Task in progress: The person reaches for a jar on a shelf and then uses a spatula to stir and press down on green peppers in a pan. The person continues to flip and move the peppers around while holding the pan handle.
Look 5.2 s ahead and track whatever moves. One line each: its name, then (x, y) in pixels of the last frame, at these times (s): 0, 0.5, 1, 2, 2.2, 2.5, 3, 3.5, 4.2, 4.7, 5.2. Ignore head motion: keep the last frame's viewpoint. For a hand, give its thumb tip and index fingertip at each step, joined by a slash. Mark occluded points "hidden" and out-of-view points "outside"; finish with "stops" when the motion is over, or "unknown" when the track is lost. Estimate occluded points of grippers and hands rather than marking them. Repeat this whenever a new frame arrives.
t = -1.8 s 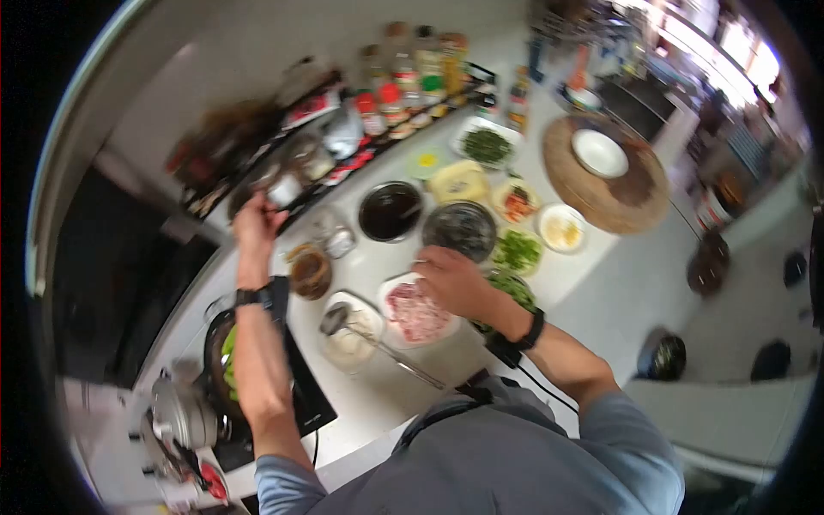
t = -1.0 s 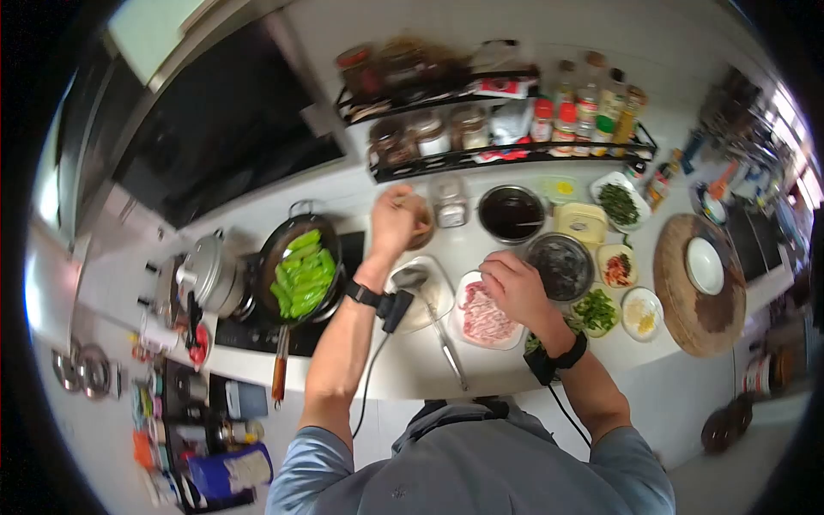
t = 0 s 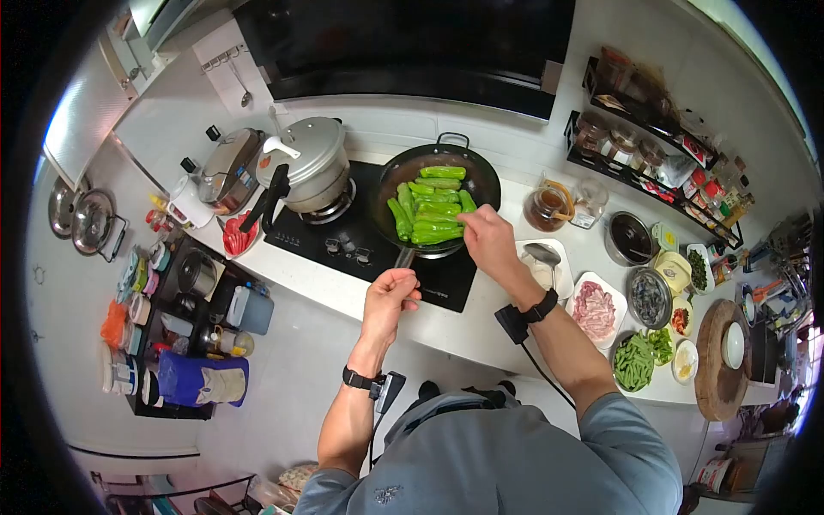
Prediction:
metal spatula: (548, 264) (548, 264) (548, 264) (554, 289) (558, 280) (534, 266) (499, 240) (484, 237) (441, 250) (419, 258) (431, 229)
black wok with wooden handle: (438, 198) (438, 198) (438, 198) (438, 198) (438, 198) (438, 198) (438, 198) (438, 198) (429, 199) (419, 199) (417, 197)
green peppers: (431, 206) (431, 206) (431, 206) (431, 206) (431, 206) (431, 206) (431, 206) (431, 206) (421, 204) (417, 201) (423, 178)
left hand: (412, 277)/(415, 273) (381, 256)/(389, 255) (414, 262)/(413, 242) (508, 307)/(508, 297) (531, 317)/(530, 313) (552, 289)/(554, 291) (522, 237)/(534, 247) (473, 239)/(491, 252) (393, 281)/(398, 281) (389, 282)/(400, 291) (393, 281)/(403, 291)
right hand: (470, 227)/(460, 216) (447, 229)/(444, 226) (423, 261)/(418, 248) (559, 336)/(569, 317) (561, 329)/(572, 310) (550, 312)/(549, 291) (544, 294)/(534, 262) (507, 288)/(501, 267) (428, 281)/(422, 260) (402, 294)/(398, 278) (418, 259)/(415, 246)

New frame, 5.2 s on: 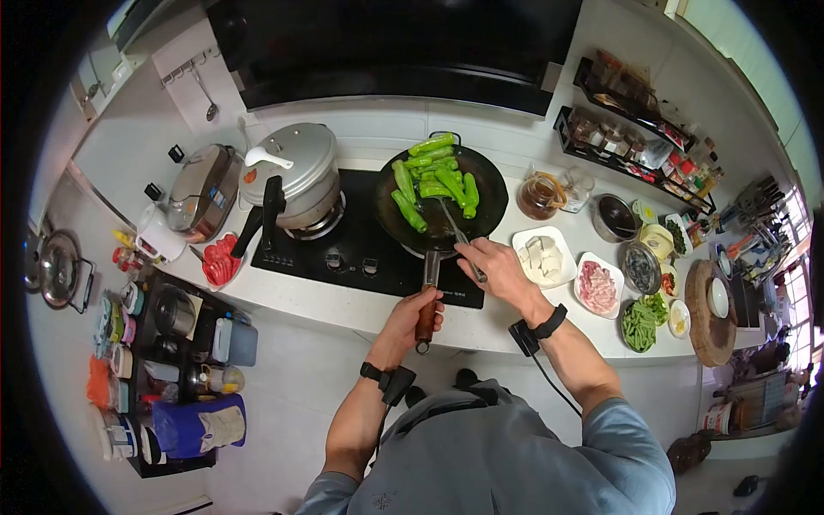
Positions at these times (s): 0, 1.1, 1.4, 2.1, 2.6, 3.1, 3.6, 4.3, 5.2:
metal spatula: (455, 229) (487, 222) (512, 204) (483, 208) (487, 217) (456, 247) (466, 230) (469, 240) (481, 263)
green peppers: (434, 179) (435, 201) (435, 201) (423, 205) (427, 210) (428, 201) (433, 196) (438, 198) (435, 203)
left hand: (431, 287)/(441, 296) (404, 289)/(411, 294) (429, 297)/(434, 300) (427, 303)/(433, 304) (435, 300)/(438, 301) (436, 303)/(437, 306) (425, 291)/(433, 298) stops
right hand: (464, 261)/(461, 248) (495, 249)/(494, 231) (519, 211)/(526, 209) (511, 198)/(502, 209) (518, 227)/(514, 219) (468, 281)/(465, 266) (481, 276)/(479, 258) (486, 282)/(482, 266) (503, 308)/(500, 291)

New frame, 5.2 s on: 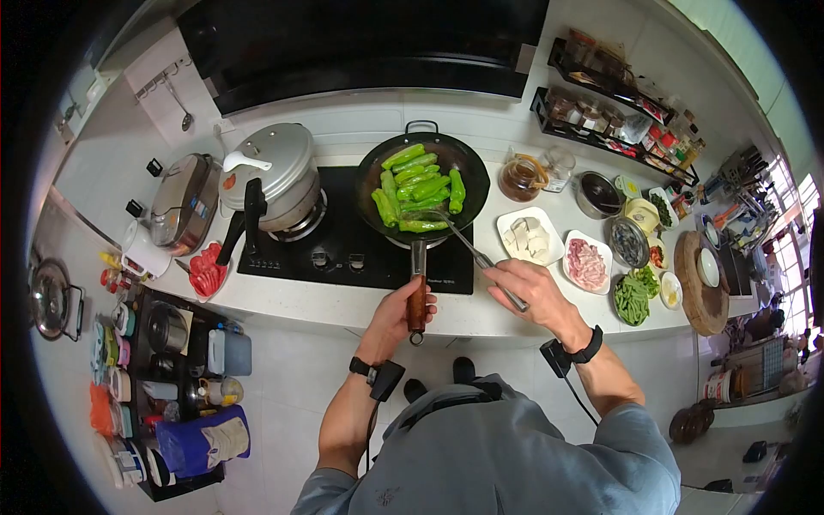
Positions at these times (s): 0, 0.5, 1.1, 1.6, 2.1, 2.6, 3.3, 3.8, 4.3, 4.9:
metal spatula: (469, 246) (457, 248) (459, 240) (468, 199) (470, 202) (453, 213) (461, 209) (455, 217) (460, 210) (466, 211)
right hand: (494, 290)/(490, 273) (478, 290)/(471, 276) (478, 283)/(473, 268) (478, 225)/(475, 211) (492, 227)/(490, 214) (468, 243)/(464, 229) (474, 235)/(470, 220) (472, 248)/(467, 235) (475, 244)/(472, 228) (481, 241)/(479, 226)

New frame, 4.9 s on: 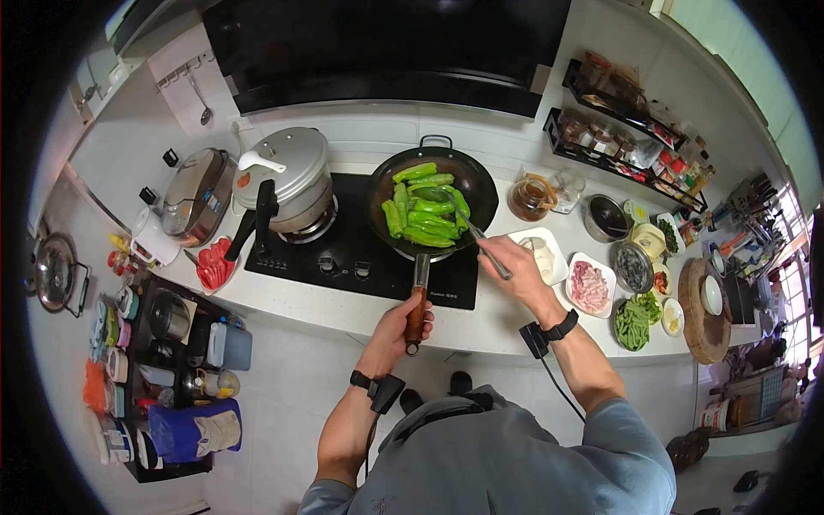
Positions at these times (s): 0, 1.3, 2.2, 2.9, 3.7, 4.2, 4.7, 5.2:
metal spatula: (471, 228) (469, 236) (497, 214) (495, 208) (499, 215) (465, 196) (493, 195) (505, 206)
right hand: (484, 259)/(483, 244) (483, 273)/(481, 257) (507, 233)/(512, 221) (518, 227)/(515, 220) (518, 247)/(520, 235) (479, 223)/(479, 206) (522, 215)/(519, 202) (521, 231)/(517, 217)

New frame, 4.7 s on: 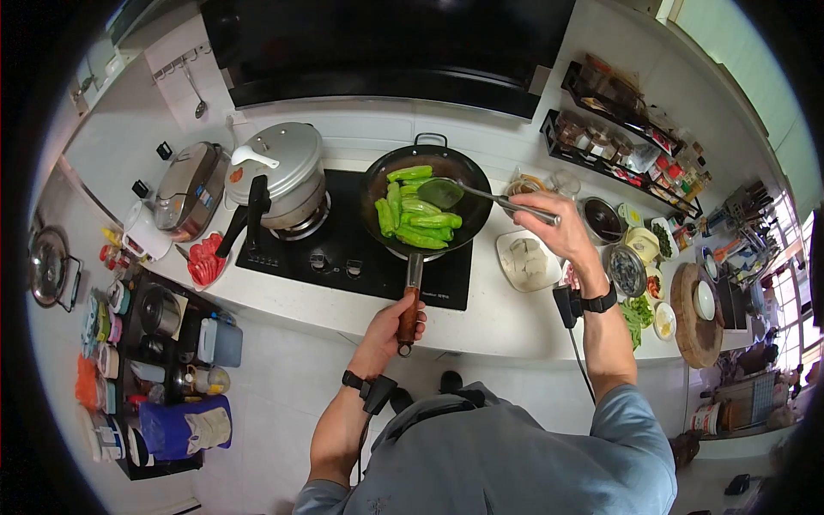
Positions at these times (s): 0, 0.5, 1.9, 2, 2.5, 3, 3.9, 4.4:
metal spatula: (489, 197) (501, 208) (452, 237) (452, 248) (435, 226) (445, 194) (448, 211) (464, 198)
right hand: (518, 217)/(515, 204) (516, 234)/(513, 220) (483, 266)/(482, 251) (478, 272)/(477, 257) (457, 247)/(458, 233) (453, 225)/(453, 210) (466, 250)/(458, 237) (477, 238)/(475, 225)

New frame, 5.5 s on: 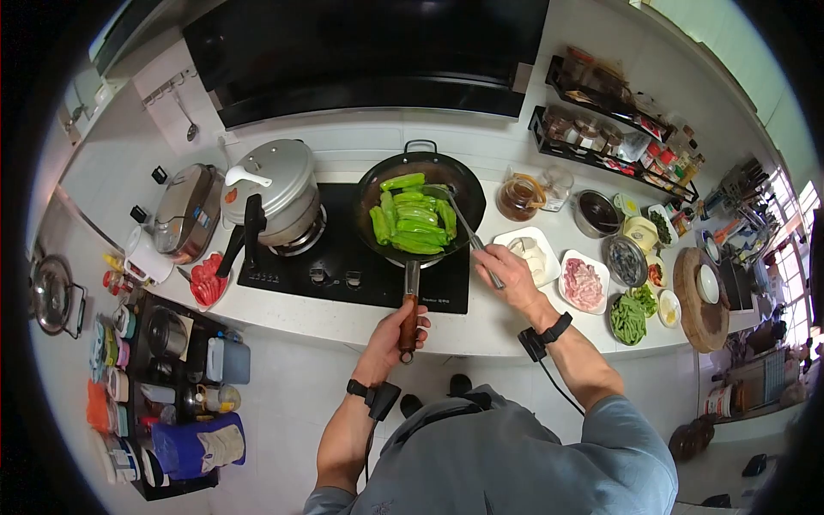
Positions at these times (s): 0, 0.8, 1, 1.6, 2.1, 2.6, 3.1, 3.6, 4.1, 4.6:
metal spatula: (465, 227) (463, 243) (461, 244) (460, 242) (450, 244) (444, 239) (455, 226) (475, 228) (460, 237) (458, 240)
black wok with wooden handle: (418, 206) (412, 210) (409, 211) (405, 212) (404, 215) (403, 220) (408, 219) (422, 215) stops
green peppers: (412, 215) (402, 218) (398, 219) (392, 221) (390, 224) (389, 229) (395, 233) (418, 228) stops
right hand: (480, 267)/(478, 252) (473, 286)/(472, 271) (470, 284)/(468, 270) (473, 277)/(472, 264) (457, 272)/(456, 261) (450, 263)/(447, 251) (468, 255)/(466, 241) (490, 257)/(487, 245) (480, 261)/(476, 249) (475, 265)/(473, 253)

